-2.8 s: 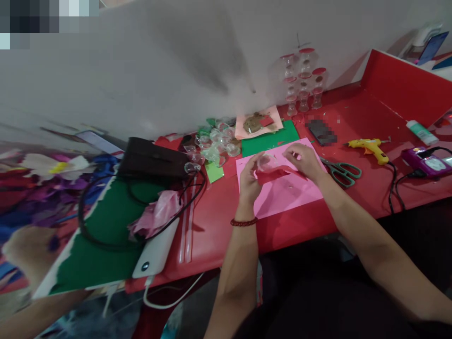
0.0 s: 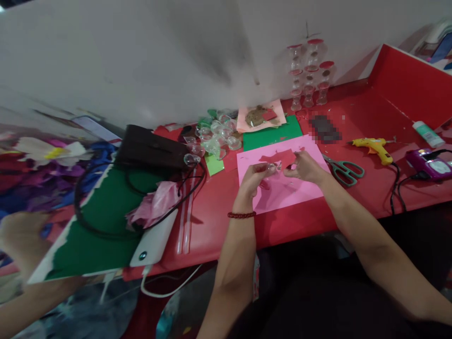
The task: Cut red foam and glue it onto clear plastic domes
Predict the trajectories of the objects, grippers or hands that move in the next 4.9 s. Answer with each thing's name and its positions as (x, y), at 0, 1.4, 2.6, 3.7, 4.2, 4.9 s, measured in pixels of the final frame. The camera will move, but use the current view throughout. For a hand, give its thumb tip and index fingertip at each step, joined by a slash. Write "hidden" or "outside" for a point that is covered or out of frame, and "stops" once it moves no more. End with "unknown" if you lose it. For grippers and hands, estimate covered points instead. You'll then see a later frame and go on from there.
red foam sheet: (280, 158) (264, 153) (268, 148) (265, 157) (260, 153) (252, 148)
clear plastic dome: (273, 169) (270, 164) (269, 167) (274, 165) (271, 163) (267, 159)
left hand: (279, 168)/(276, 169) (270, 166)/(267, 165) (268, 163)/(271, 166) (269, 169)/(268, 162) (273, 172)/(271, 166) (267, 162)/(267, 158)

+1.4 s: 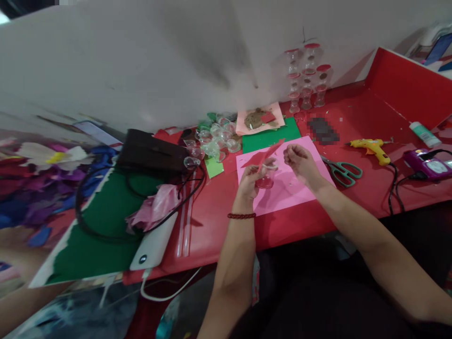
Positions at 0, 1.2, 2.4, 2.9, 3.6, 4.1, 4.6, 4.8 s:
red foam sheet: (263, 155) (267, 150) (264, 159) (259, 156) (251, 151) (259, 145) (264, 150) (266, 155)
right hand: (285, 149)/(287, 154) (278, 164)/(273, 169) (279, 149)/(284, 167) unknown

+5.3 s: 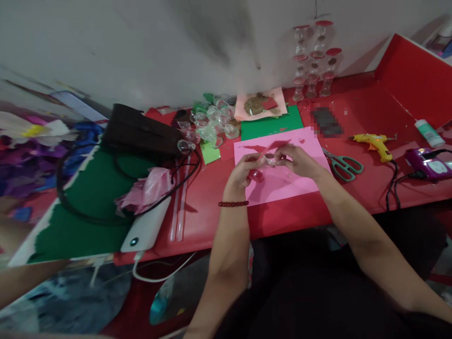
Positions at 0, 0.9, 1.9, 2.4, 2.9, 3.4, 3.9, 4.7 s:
red foam sheet: (268, 148) (263, 151) (265, 148) (271, 145) (281, 145) (283, 146) (277, 146) (282, 138)
left hand: (267, 160)/(265, 161) (264, 165)/(260, 161) (264, 162)/(255, 160) (272, 157)/(271, 157) (282, 164)/(278, 161) (283, 166)/(276, 162) (283, 165)/(279, 162) (283, 164)/(281, 162)
right hand: (276, 163)/(278, 165) (273, 162)/(273, 167) (278, 159)/(276, 164) (278, 147)/(278, 156) (275, 156)/(279, 160) (281, 157)/(280, 161) (279, 156)/(280, 160) (280, 151)/(282, 157)

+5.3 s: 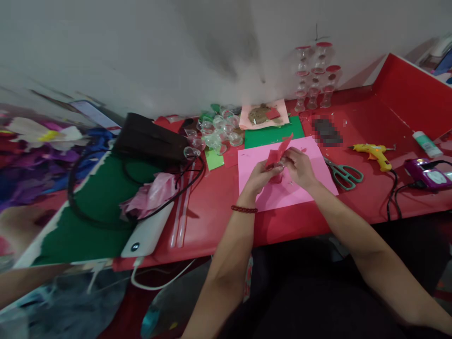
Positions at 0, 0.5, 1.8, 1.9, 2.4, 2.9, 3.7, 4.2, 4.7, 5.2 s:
red foam sheet: (279, 153) (287, 156) (271, 152) (273, 152) (292, 148) (300, 148) (302, 148) (304, 149) (303, 154) (308, 150)
clear plastic dome: (280, 165) (283, 169) (284, 158) (283, 159) (284, 149) (280, 153) (286, 157) (286, 156) (282, 159) (287, 153)
clear plastic dome with red foam base: (275, 177) (275, 177) (275, 177) (275, 177) (274, 168) (265, 163) (267, 165) (268, 165) (266, 166) (267, 162)
left hand: (284, 169)/(282, 165) (284, 167)/(281, 167) (281, 164)/(279, 156) (284, 167)/(279, 156) (286, 174)/(285, 163) (275, 169)/(275, 154) (275, 172)/(277, 161) (275, 173)/(275, 161) (274, 173)/(273, 163) (279, 168)/(272, 154)
right hand: (283, 159)/(282, 164) (300, 143)/(301, 155) (277, 157)/(277, 149) (279, 155)/(279, 155) (294, 141)/(292, 152) (283, 152)/(283, 152) (289, 151)/(281, 153) (288, 151)/(278, 150) (281, 162)/(279, 162) (286, 154)/(285, 160)

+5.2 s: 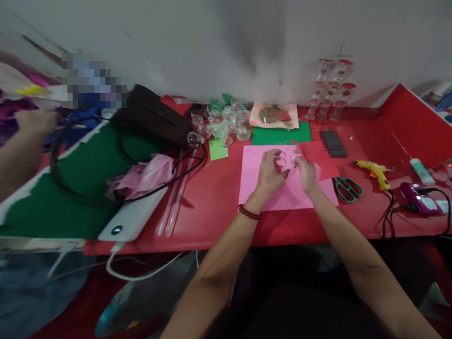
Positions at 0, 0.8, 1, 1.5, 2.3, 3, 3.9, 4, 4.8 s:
red foam sheet: (317, 158) (318, 150) (317, 148) (318, 149) (325, 148) (327, 143) (300, 147) (303, 147) (307, 153)
clear plastic dome: (296, 157) (300, 160) (301, 159) (303, 160) (309, 157) (314, 155) (294, 166) (293, 168) hidden
left hand: (285, 171)/(281, 156) (292, 170)/(284, 157) (291, 169)/(285, 158) (283, 159)/(283, 158) (287, 161)/(285, 166) (295, 169)/(294, 165) (288, 172)/(287, 161) (288, 173)/(288, 161) (289, 177)/(289, 166)
right hand: (295, 158)/(293, 164) (304, 149)/(296, 150) (304, 148)/(295, 151) (305, 149)/(297, 153) (317, 141)/(307, 150) (325, 140)/(314, 148) (281, 167)/(280, 161) (279, 168)/(279, 162) (282, 166)/(282, 166)

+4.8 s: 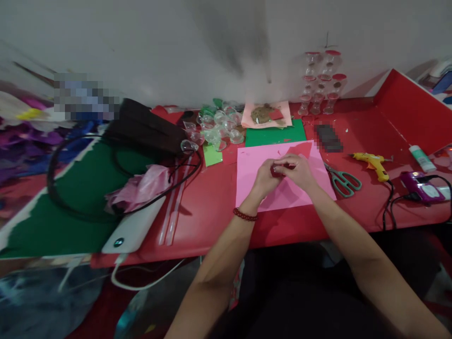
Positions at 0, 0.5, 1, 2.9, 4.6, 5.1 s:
red foam sheet: (299, 151) (298, 150) (302, 147) hidden (269, 150) (269, 150)
clear plastic dome with red foam base: (277, 169) (278, 171) (275, 170) (285, 182) stops
left hand: (285, 176)/(283, 165) (282, 179)/(282, 168) (280, 175)/(281, 163) (277, 167)/(276, 164) unknown

